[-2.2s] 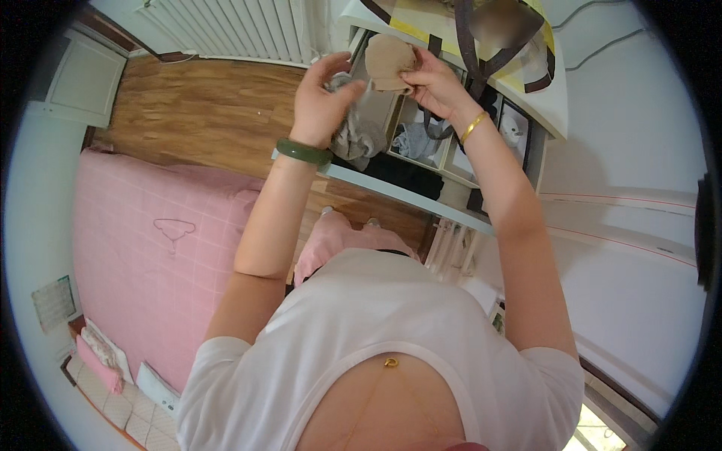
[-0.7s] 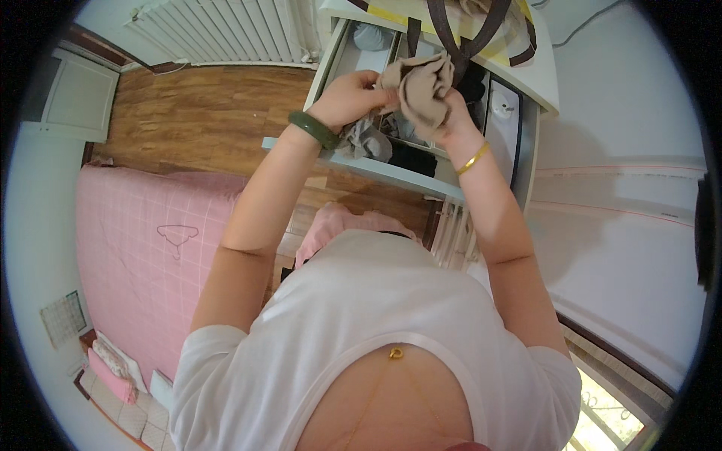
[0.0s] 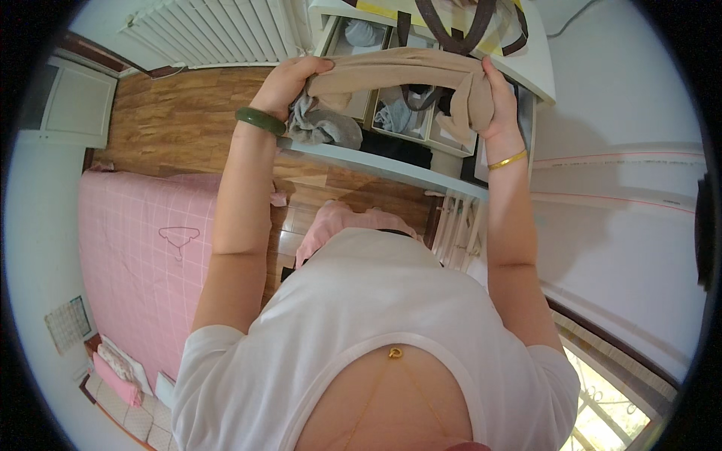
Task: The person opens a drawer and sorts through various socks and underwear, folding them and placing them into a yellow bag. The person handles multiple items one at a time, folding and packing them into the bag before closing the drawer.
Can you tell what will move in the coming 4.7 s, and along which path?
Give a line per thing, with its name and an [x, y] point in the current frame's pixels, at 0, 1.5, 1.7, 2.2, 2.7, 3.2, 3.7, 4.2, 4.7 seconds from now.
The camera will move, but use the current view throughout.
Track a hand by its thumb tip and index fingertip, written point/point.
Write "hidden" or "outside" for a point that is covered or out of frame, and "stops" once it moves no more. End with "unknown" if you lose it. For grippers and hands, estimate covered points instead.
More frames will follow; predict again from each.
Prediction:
beige socks: [412, 70] [226, 87] [252, 107] [349, 97] [333, 86] [295, 88] [303, 86] stops
light grey socks: [322, 122] [153, 84] [183, 100] [306, 63] [281, 66] [232, 91] [240, 84] stops
blue-grey socks: [399, 115] [399, 115] [399, 111] [387, 89] outside hidden hidden hidden hidden
small black sock roll: [420, 92] [420, 92] [420, 92] [420, 92] [420, 92] [408, 77] [431, 11] hidden hidden
left hand: [328, 57]/[335, 69] [231, 66]/[232, 51] [229, 88]/[228, 74] [368, 86]/[355, 55] [342, 73]/[329, 44] [274, 66]/[278, 61] [288, 67]/[284, 61] stops
right hand: [485, 58]/[468, 60] [388, 107]/[375, 77] [406, 119]/[399, 98] [396, 68]/[372, 83] outside [420, 85]/[414, 67] [441, 23]/outside outside [454, 104]/[464, 93]

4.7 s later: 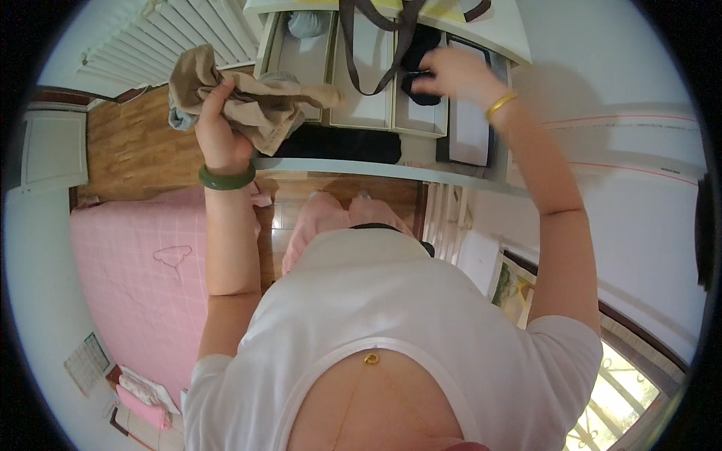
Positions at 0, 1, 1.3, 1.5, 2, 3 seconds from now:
loose black socks: [421, 88] [401, 15] outside outside hidden hidden
white rolled socks: [467, 67] [467, 67] [467, 67] [467, 67] [467, 67] [413, 95]
dark-edged organizer box: [468, 120] [468, 120] [468, 120] [468, 120] [472, 100] [475, 98]
right hand: [420, 82]/[429, 69] [413, 7]/[412, 11] outside outside [460, 119]/[471, 121] [429, 99]/[425, 93]

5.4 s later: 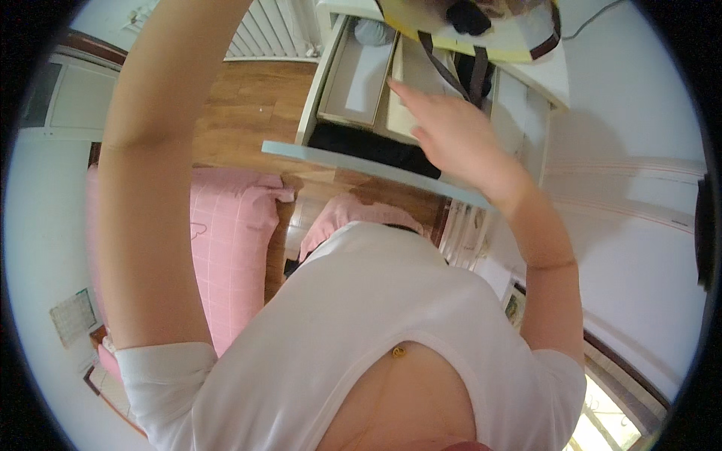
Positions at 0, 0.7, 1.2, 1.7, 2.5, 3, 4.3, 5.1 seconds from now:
beige socks: hidden hidden hidden [175, 25] [282, 116] [287, 119] [362, 64] [505, 111]
light grey socks: hidden hidden hidden hidden [227, 111] [230, 124] [361, 25] [439, 113]
long folded black garment: [372, 148] [372, 148] [372, 148] [402, 126] outside hidden hidden hidden
cream organizer box: [411, 92] outside hidden hidden hidden hidden hidden hidden
cream organizer box: [474, 96] [474, 96] [474, 96] [474, 96] [474, 96] [474, 96] [428, 84] [458, 82]
yellow bag with brown straps: [474, 23] outside hidden hidden outside stops
right hand: [432, 133]/[398, 90] outside outside [417, 135]/[405, 124] outside outside [436, 138]/[421, 119] [550, 88]/[529, 72]

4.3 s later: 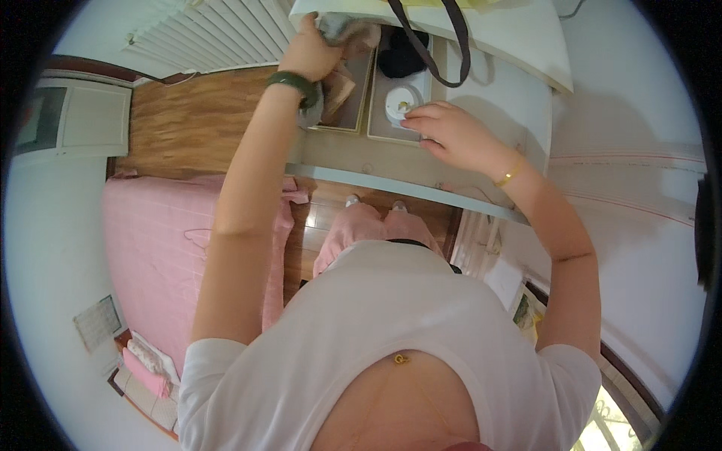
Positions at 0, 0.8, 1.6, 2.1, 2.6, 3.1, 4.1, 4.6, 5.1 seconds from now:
beige socks: [342, 68] [491, 102] [459, 120] [466, 97] [441, 84] [453, 70] [377, 85] [353, 98] [333, 109]
light grey socks: [333, 28] [419, 114] [462, 166] [462, 166] [462, 166] [462, 166] [462, 166] [441, 141] [455, 116]
cream organizer box: [400, 86] [404, 110] stops
left hand: [341, 44]/[314, 17] [442, 118]/[438, 82] [481, 90]/[486, 76] [457, 99]/[461, 71] [439, 94]/[439, 61] [435, 94]/[430, 67] [385, 85]/[377, 70] [401, 105]/[401, 78] [442, 98]/[454, 101]
right hand: [424, 138]/[405, 120] [541, 72]/[516, 55] [491, 84]/[482, 62] [494, 56]/[507, 38] [458, 105]/[462, 83] [458, 102]/[460, 74] [414, 128]/[408, 100] [462, 137]/[458, 111] [467, 111]/[456, 93]

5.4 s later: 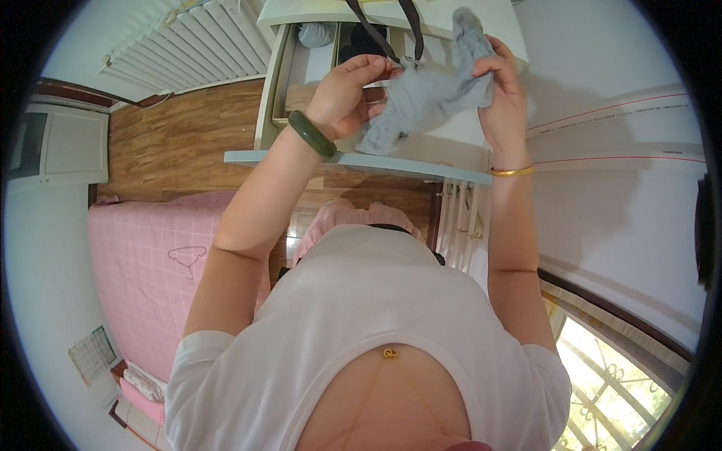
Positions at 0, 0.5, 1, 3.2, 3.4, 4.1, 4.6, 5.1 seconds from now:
beige socks: [299, 98] [299, 98] [299, 98] [299, 98] [301, 87] [309, 58] hidden hidden
light grey socks: [429, 92] [437, 94] [398, 95] [364, 118] [333, 73] [314, 40] stops
black sock bundle: [363, 43] [363, 43] [363, 43] [363, 43] [363, 43] [347, 46] [307, 67] [300, 103]
left hand: [379, 65]/[394, 68] [393, 66]/[395, 57] [404, 69]/[405, 60] [342, 92]/[357, 94] [311, 85]/[315, 71] [310, 65]/[316, 59] [307, 60]/[308, 60] [304, 72]/[310, 64]
right hand: [469, 75]/[463, 62] [465, 82]/[453, 69] [424, 67]/[420, 47] [388, 126]/[377, 96] [357, 82]/[347, 65] [369, 72]/[358, 46] [323, 84]/[330, 63] [330, 93]/[312, 89]

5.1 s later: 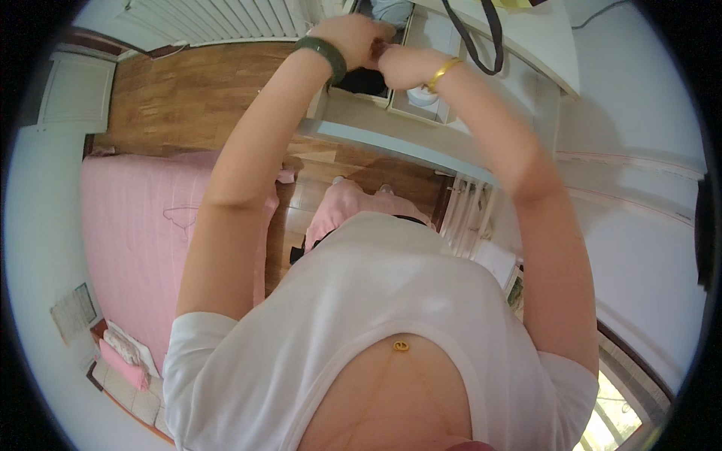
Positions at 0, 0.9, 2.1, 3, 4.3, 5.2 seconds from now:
light grey socks: [393, 14] [393, 14] [378, 32] [442, 85] stops
black sock bundle: [363, 79] [368, 78] [424, 62] [436, 38] stops
white rolled socks: [423, 97] [420, 94] [431, 85] stops
pale blue sock ball: [387, 4] [387, 4] hidden [459, 60] [475, 56] [475, 56]
cream organizer box: [367, 62] [367, 62] [367, 62] [373, 47] outside hidden
left hand: [367, 45]/[373, 39] [342, 91]/[382, 64] [356, 33]/[381, 20] [357, 104]/[365, 85] unknown
right hand: [386, 73]/[364, 64] [420, 103]/[411, 97] [424, 76]/[418, 57] [446, 67]/[450, 40] unknown

